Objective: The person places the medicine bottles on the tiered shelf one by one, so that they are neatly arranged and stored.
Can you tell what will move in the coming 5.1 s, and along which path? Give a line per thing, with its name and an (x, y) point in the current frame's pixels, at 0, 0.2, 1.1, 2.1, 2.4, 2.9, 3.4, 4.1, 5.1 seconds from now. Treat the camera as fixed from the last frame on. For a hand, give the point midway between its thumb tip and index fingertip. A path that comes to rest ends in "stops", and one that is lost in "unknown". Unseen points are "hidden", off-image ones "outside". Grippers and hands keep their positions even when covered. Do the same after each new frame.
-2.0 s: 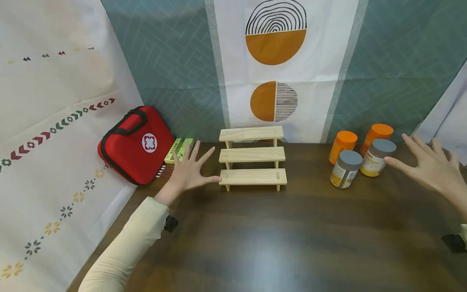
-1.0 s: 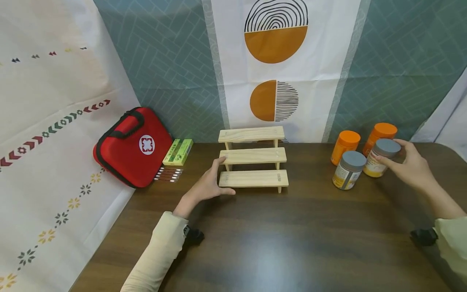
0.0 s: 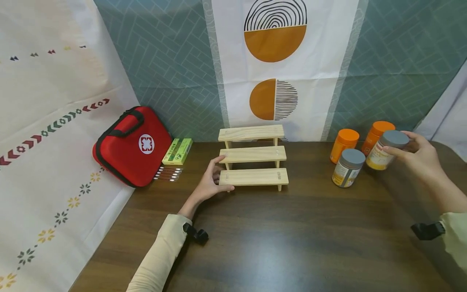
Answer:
gray-lidded bottle with white and yellow label: (386, 150) (387, 146) (355, 104) (260, 108) (241, 114) (234, 118) stops
right hand: (392, 137) (393, 132) (361, 89) (260, 94) (239, 100) (230, 105) (232, 106) (248, 113) (295, 125)

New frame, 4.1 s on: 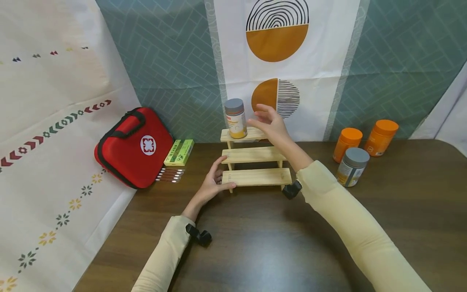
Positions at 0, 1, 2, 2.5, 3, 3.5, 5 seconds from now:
gray-lidded bottle with striped label: (352, 167) (352, 167) (352, 167) (353, 167) (353, 166) (351, 166) (304, 124)
right hand: (250, 113) (298, 124) (356, 135) (351, 149) (346, 155) (346, 155) (297, 108)

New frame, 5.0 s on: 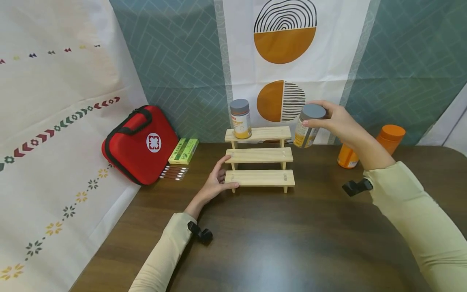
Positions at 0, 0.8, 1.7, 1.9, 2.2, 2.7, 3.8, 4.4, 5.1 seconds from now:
gray-lidded bottle with striped label: (309, 126) (270, 117) stops
right hand: (303, 110) (262, 104) (263, 102) (267, 102) (278, 105) (306, 111) (360, 121) (355, 132) (355, 136)

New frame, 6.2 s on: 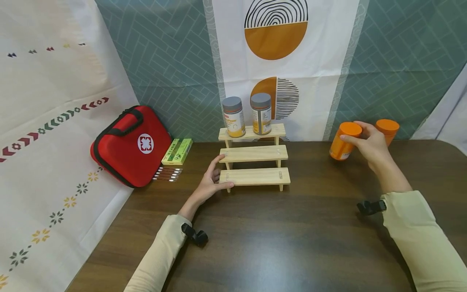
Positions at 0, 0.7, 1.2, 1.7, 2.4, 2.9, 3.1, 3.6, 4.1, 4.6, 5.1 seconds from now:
slim orange bottle: (345, 141) (327, 129) (298, 122) (267, 122) (240, 140) stops
right hand: (347, 126) (328, 114) (300, 108) (271, 108) (237, 128) (237, 127) (235, 127) (232, 128) (236, 126) (249, 117) (274, 104)

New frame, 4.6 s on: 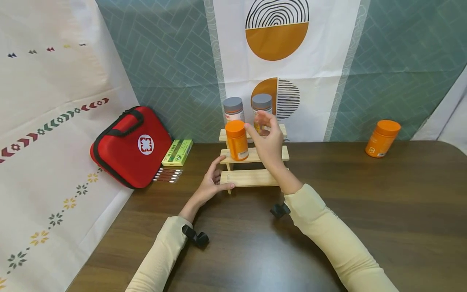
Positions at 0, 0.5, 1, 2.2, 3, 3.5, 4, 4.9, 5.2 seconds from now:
wide orange bottle: (382, 139) (382, 139) (382, 139) (382, 139) (384, 139) (384, 139) (382, 136) (333, 129) (320, 125)
right hand: (250, 118) (275, 104) (325, 89) (390, 110) (390, 123) (389, 126) (386, 122) (337, 115) (324, 111)

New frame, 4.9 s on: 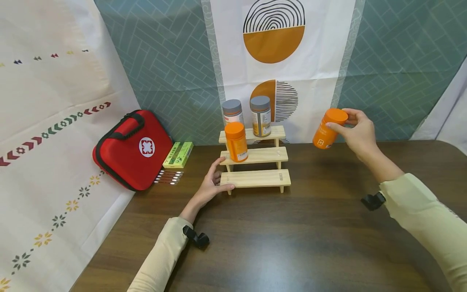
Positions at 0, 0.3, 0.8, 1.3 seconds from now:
wide orange bottle: (330, 129) (316, 126) (287, 132) (272, 140)
right hand: (334, 115) (321, 112) (290, 119) (272, 127)

